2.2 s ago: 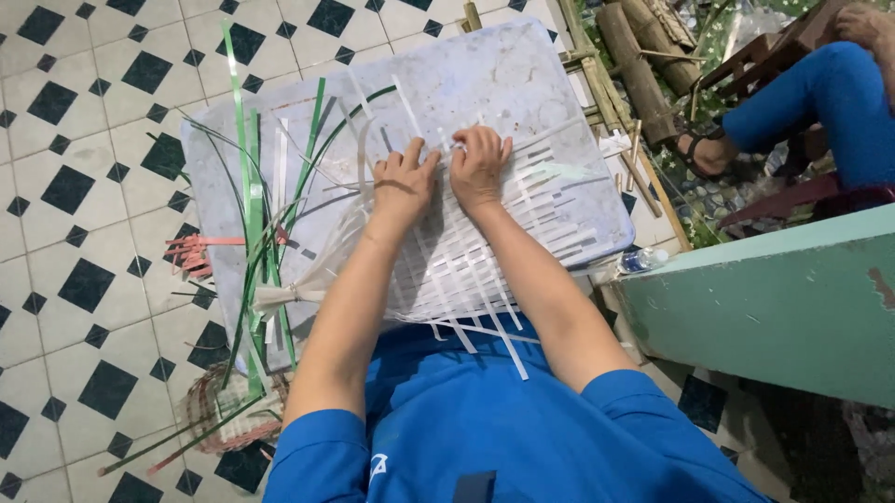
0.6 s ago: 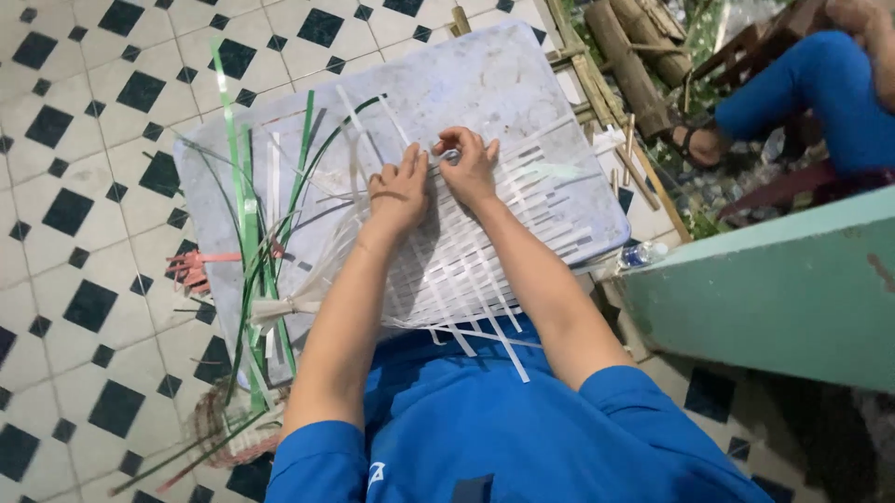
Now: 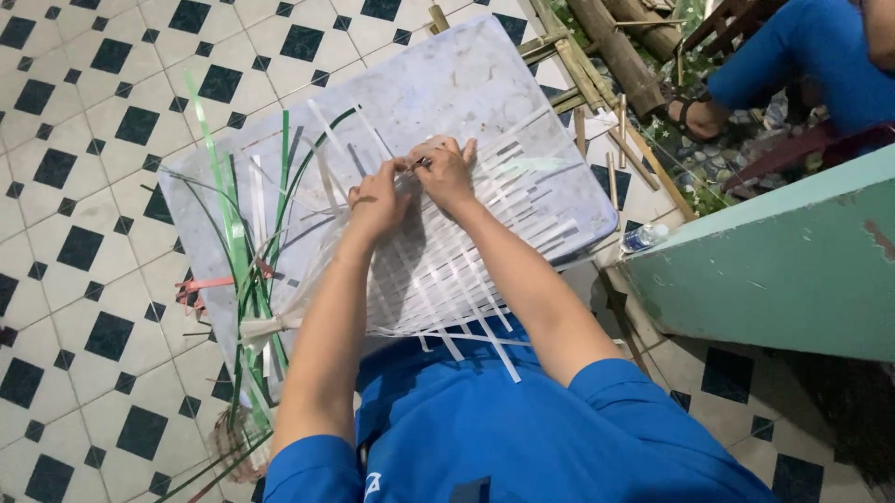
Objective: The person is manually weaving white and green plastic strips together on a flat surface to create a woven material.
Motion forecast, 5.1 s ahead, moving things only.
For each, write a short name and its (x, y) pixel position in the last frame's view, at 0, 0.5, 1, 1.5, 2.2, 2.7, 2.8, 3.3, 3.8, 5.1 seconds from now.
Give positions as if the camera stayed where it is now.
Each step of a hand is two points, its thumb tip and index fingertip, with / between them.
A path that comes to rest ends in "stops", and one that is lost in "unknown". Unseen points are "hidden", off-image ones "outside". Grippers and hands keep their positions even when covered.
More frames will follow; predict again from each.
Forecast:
left hand: (408, 199)/(404, 169) (396, 168)/(397, 166) (392, 176)/(399, 162) (395, 181)/(405, 169) (412, 179)/(409, 170) (411, 176)/(408, 165) (411, 173)/(408, 164) (438, 150)/(444, 138) (430, 153)/(422, 125) (422, 164)/(412, 132)
right hand: (413, 166)/(409, 164) (413, 165)/(411, 165) (418, 163)/(410, 161) (408, 161)/(413, 161) (422, 162)/(424, 138) (426, 160)/(424, 138) (426, 160)/(420, 144) (432, 157)/(428, 149) (428, 151)/(426, 140) (445, 153)/(424, 142)

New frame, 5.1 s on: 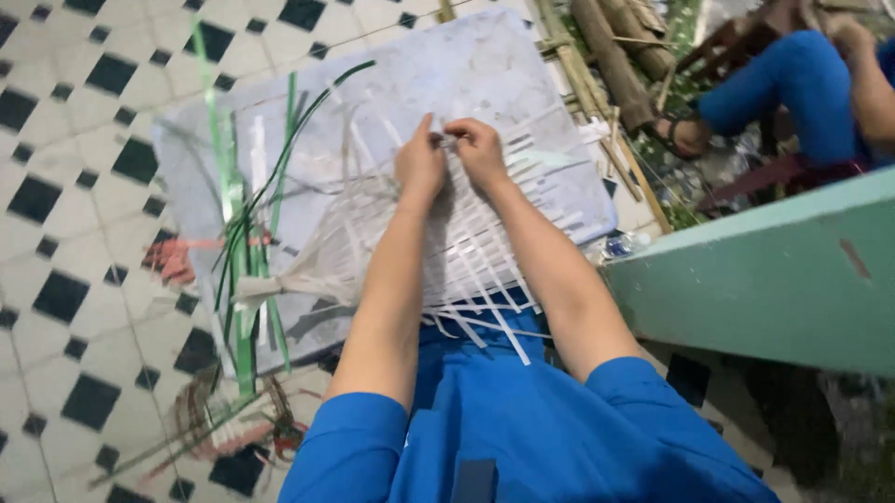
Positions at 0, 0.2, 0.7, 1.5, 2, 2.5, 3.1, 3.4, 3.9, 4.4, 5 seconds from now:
left hand: (436, 149)/(430, 116) (447, 143)/(447, 119) (454, 145)/(456, 131) (450, 144)/(446, 134) (447, 148)/(444, 130) (452, 141)/(449, 114) (430, 143)/(431, 149) (448, 154)/(440, 139) (453, 145)/(441, 148) (455, 143)/(446, 143) (459, 138)/(450, 144)
right hand: (462, 141)/(444, 127) (466, 143)/(451, 135) (462, 141)/(462, 131) (471, 131)/(470, 120) (484, 129)/(472, 121) (487, 139)/(478, 117) (485, 126)/(477, 113) (484, 131)/(477, 111) (471, 139)/(470, 106) (470, 133)/(467, 121) (496, 119)/(490, 122)

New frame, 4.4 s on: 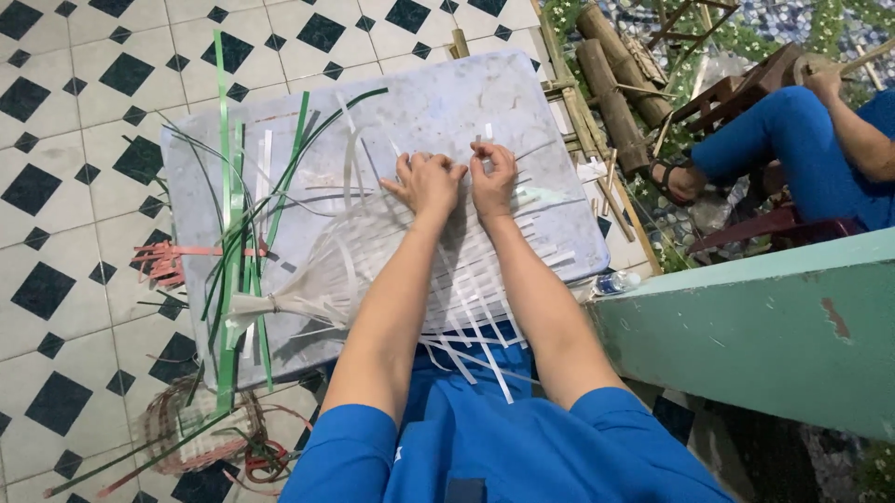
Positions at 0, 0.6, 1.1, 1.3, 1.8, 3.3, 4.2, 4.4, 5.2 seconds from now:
left hand: (459, 167)/(450, 166) (463, 163)/(454, 167) (459, 164)/(453, 170) (460, 163)/(454, 169) (459, 160)/(453, 168) (460, 166)/(452, 172) (308, 212)/(309, 201) (311, 263)/(306, 245) (308, 282)/(297, 245)
right hand: (474, 159)/(472, 147) (500, 148)/(494, 150) (482, 151)/(480, 147) (478, 152)/(474, 143) (478, 148)/(475, 142) (495, 164)/(494, 144) (481, 165)/(482, 155) (482, 165)/(481, 156) (319, 242)/(318, 241)

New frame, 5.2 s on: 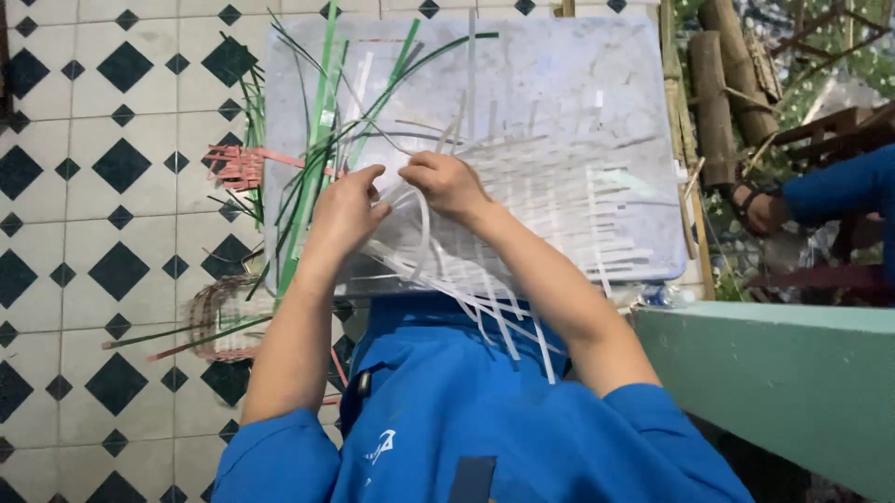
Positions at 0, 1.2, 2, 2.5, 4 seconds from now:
left hand: (385, 210)/(382, 171) (413, 180)/(431, 163) (416, 181)/(422, 170) (403, 200)/(400, 175) (396, 180)/(404, 174)
right hand: (403, 174)/(402, 173) (423, 179)/(419, 166) (428, 178)/(418, 162) (426, 179)/(419, 159) (432, 166)/(422, 156)

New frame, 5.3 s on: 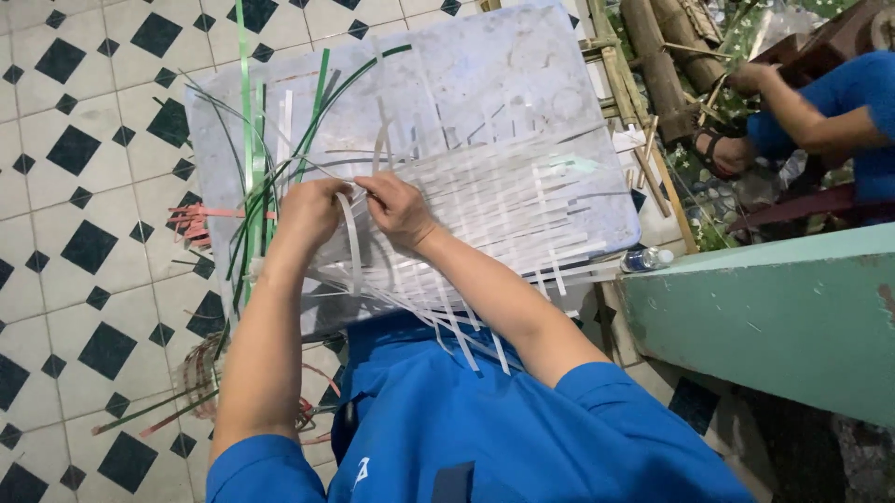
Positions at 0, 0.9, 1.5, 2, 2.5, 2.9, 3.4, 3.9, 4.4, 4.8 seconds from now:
left hand: (333, 203)/(348, 192) (336, 205)/(349, 192) (338, 218)/(345, 192) (316, 224)/(325, 197) (337, 213)/(343, 190) (345, 211)/(344, 197) (343, 217)/(362, 188) (376, 182)/(387, 169) (367, 183)/(385, 176) (372, 172)/(379, 169)
right hand: (369, 192)/(354, 179) (423, 157)/(418, 129) (425, 157)/(420, 133) (423, 160)/(415, 132) (428, 157)/(419, 132) (426, 157)/(420, 142) (431, 158)/(425, 146) (438, 155)/(432, 147) (437, 148)/(438, 141) (435, 145)/(440, 146)

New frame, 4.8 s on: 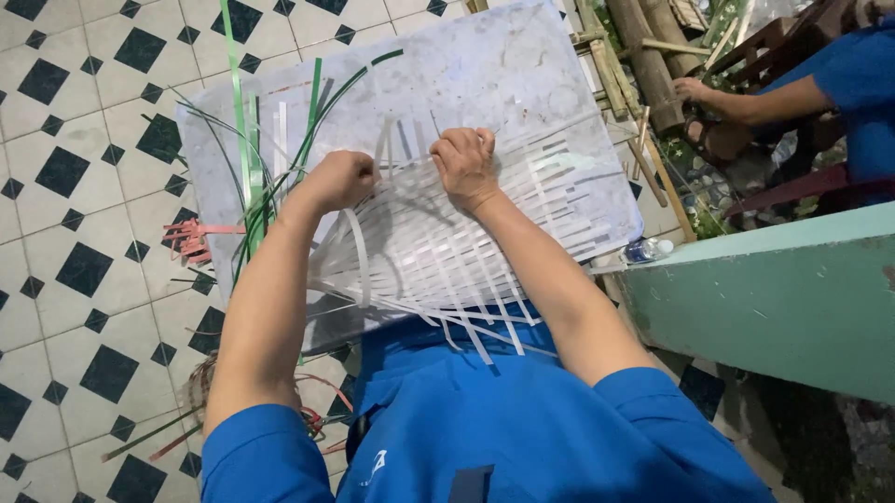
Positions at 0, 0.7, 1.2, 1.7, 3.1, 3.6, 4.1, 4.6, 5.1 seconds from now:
left hand: (370, 183)/(377, 180) (349, 206)/(369, 197) (351, 190)/(368, 187) (367, 192)/(376, 189) (366, 196)/(388, 187) (375, 191)/(390, 185) (379, 189)/(391, 185) (370, 191)/(384, 188) (375, 196)/(392, 187)
right hand: (432, 152)/(437, 152) (426, 162)/(435, 156) (422, 165)/(435, 156) (421, 166)/(434, 154) (423, 165)/(429, 153) (424, 166)/(435, 155) (421, 169)/(428, 149) (425, 163)/(431, 158) (417, 172)/(421, 129)

